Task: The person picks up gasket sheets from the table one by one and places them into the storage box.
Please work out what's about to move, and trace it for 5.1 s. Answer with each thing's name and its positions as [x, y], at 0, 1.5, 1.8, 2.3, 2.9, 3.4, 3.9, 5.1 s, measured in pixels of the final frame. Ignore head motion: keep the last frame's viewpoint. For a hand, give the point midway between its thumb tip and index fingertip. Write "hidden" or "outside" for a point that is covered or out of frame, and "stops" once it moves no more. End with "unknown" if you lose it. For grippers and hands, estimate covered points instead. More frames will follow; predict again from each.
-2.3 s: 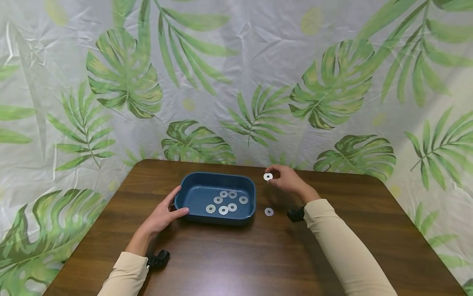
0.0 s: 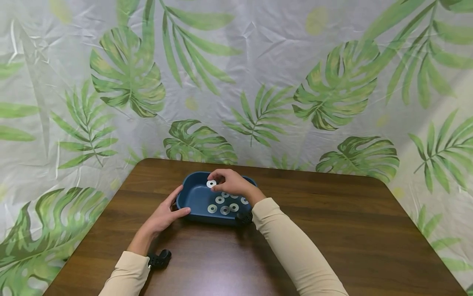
small silver ring gasket: [211, 184] [211, 202] stops
right hand: [213, 184] [260, 193] [272, 201] [280, 204] [279, 207] [274, 207] stops

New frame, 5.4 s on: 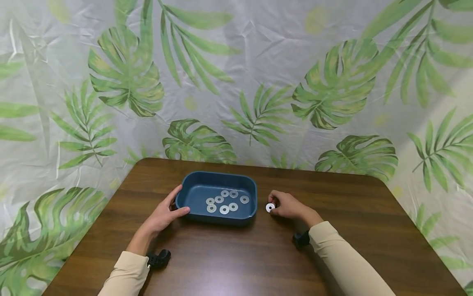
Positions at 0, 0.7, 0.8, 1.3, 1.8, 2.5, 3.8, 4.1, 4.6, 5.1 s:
small silver ring gasket: [271, 207] [270, 208] [270, 207] [272, 198] [270, 177] [257, 161] [213, 171] [213, 173] [214, 192] [214, 192]
right hand: [274, 207] [272, 208] [272, 208] [273, 199] [271, 177] [259, 161] [215, 172] [216, 173] [218, 166] [232, 174]

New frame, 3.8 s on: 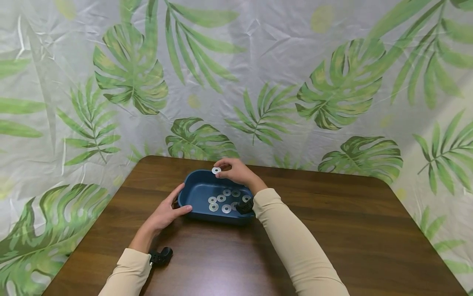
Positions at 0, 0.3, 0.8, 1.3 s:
small silver ring gasket: [216, 170] [216, 172] [217, 190] [217, 190]
right hand: [218, 171] [219, 172] [221, 165] [234, 173]

